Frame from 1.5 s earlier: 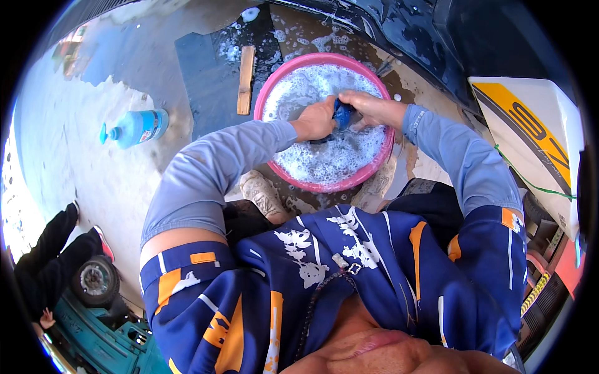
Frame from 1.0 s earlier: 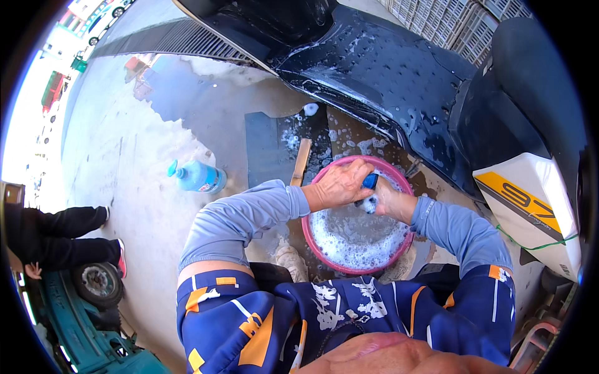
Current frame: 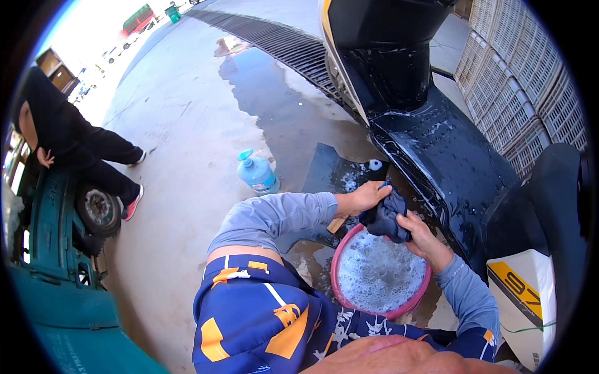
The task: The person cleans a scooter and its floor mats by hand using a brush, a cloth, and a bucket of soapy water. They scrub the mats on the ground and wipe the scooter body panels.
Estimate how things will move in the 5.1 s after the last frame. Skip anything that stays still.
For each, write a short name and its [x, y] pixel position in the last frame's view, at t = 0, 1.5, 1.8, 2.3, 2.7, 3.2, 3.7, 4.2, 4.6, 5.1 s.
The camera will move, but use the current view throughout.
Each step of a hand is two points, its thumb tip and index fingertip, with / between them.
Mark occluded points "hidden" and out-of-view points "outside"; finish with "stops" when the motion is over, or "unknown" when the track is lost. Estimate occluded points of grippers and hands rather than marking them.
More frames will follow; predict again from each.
blue cleaning cloth: [387, 215] [381, 68] [416, 68] [409, 104] [412, 75] [432, 91] [375, 118] [373, 123] [371, 126] [411, 186]
left hand: [389, 186]/[392, 194] [334, 205]/[339, 206] [329, 206]/[335, 208] [337, 211]/[343, 212] [326, 213]/[332, 214] [319, 214]/[325, 215] [336, 217]/[342, 218] [335, 217]/[340, 219] [347, 222]/[352, 223] [354, 226]/[359, 227]
right hand: [399, 213]/[389, 207] [361, 82]/[357, 73] [408, 68]/[419, 60] [388, 97]/[407, 101] [397, 79]/[413, 78] [422, 103]/[426, 102] [379, 127]/[375, 121] [370, 84]/[360, 79] [386, 138]/[376, 132] [419, 197]/[409, 185]

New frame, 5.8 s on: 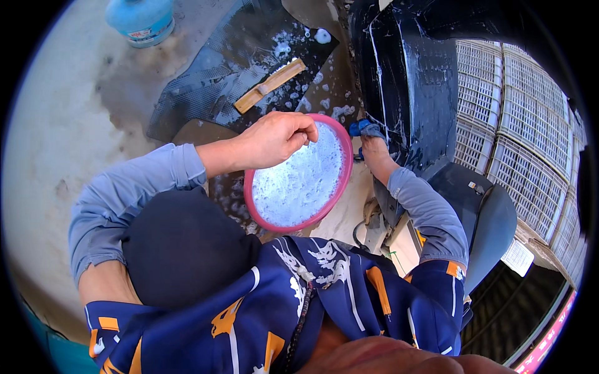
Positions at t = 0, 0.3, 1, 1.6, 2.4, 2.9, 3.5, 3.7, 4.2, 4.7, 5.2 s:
blue cleaning cloth: [365, 129] outside [359, 175] [294, 159] [295, 168] [324, 173] [319, 174] [313, 177] [281, 145] [248, 136] [245, 127]
pink plastic basin: [299, 173] [299, 173] [299, 173] [299, 173] [299, 173] [299, 173] [299, 173] [299, 173] [287, 168] [284, 164] [284, 160]
left hand: [304, 137]/[310, 138] [301, 128]/[306, 129] [302, 166]/[306, 168] [275, 179]/[285, 160] [274, 165]/[288, 155] [316, 195]/[338, 186] [328, 177]/[327, 166] [336, 166]/[328, 163] [296, 116]/[296, 129] [246, 141]/[233, 125] [236, 147]/[225, 132]
right hand: [367, 153]/[366, 142] [353, 11]/outside [356, 182]/[356, 177] [301, 172]/[297, 154] [306, 165]/[309, 158] [322, 154]/[306, 152] [320, 151]/[310, 149] [329, 149]/[318, 148] [336, 181]/[346, 169] [323, 186]/[325, 183] [322, 180]/[325, 172]

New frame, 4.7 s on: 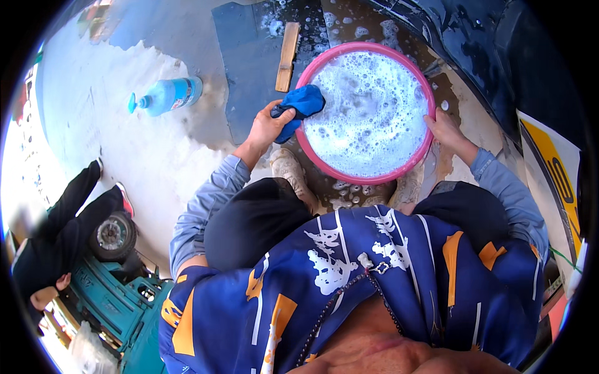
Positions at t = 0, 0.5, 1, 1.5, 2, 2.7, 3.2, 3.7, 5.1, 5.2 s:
blue cleaning cloth: [299, 106] [295, 101] [300, 101] [287, 107] [275, 111] [289, 29] [344, 7] [349, 11] [436, 36] [442, 36]
pink plastic basin: [365, 112] [358, 108] [363, 109] [356, 111] [351, 109] [353, 101] stops
wooden scrub brush: [287, 57] [287, 57] [287, 57] [287, 57] [287, 57] [422, 15] outside outside outside outside
left hand: [294, 112]/[285, 105] [294, 120]/[284, 112] [299, 116]/[292, 104] [289, 119]/[283, 110] [279, 124]/[271, 119] [280, 30]/[262, 20] outside outside [424, 24]/[428, 12] [430, 26]/[434, 15]
right hand: [426, 120]/[431, 115] [419, 112]/[423, 102] [424, 108]/[423, 96] [413, 96]/[407, 88] [392, 96]/[387, 89] [411, 33]/[414, 19] [407, 15]/outside outside [417, 13]/[414, 1] [417, 8]/outside

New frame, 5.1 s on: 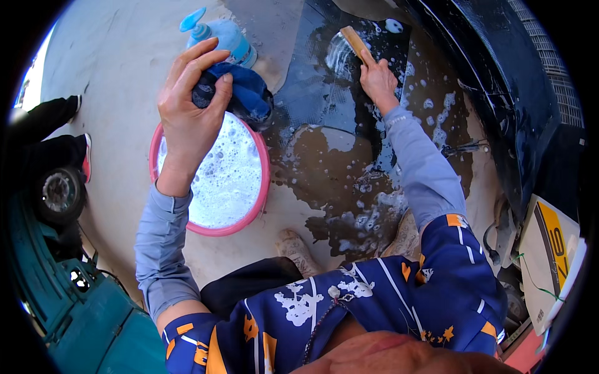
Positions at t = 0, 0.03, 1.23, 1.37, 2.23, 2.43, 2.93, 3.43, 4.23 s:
blue cleaning cloth: [236, 92] [246, 91] [233, 189] [233, 186] [220, 188] stops
wooden scrub brush: [358, 48] [361, 46] [319, 95] [322, 84] [295, 99] [289, 98] [293, 155] [279, 122] [291, 152]
left hand: [225, 77]/[225, 57] [235, 77]/[236, 57] [222, 183]/[215, 178] [243, 195]/[228, 179] [295, 167]/[277, 153] [293, 170]/[279, 158] [283, 177]/[270, 169] [305, 167]/[299, 158] [294, 173]/[291, 167]
right hand: [361, 74]/[361, 58] [363, 67]/[364, 52] [333, 109]/[323, 94] [339, 99]/[329, 83] [310, 112]/[300, 100] [304, 115]/[290, 103] [309, 166]/[296, 153] [295, 138]/[283, 124] [310, 162]/[294, 150]

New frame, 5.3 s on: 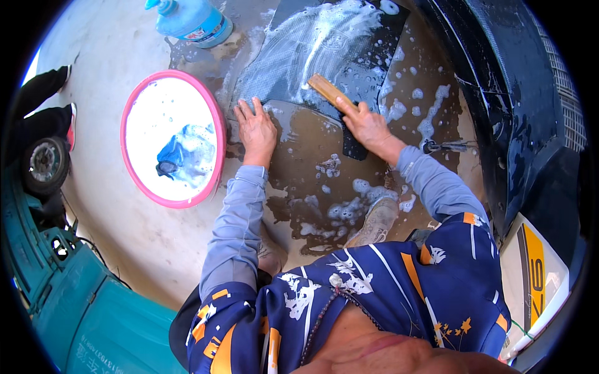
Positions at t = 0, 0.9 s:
wooden scrub brush: [332, 95] [337, 9]
right hand: [347, 114]/[342, 93] [340, 30]/[339, 12]

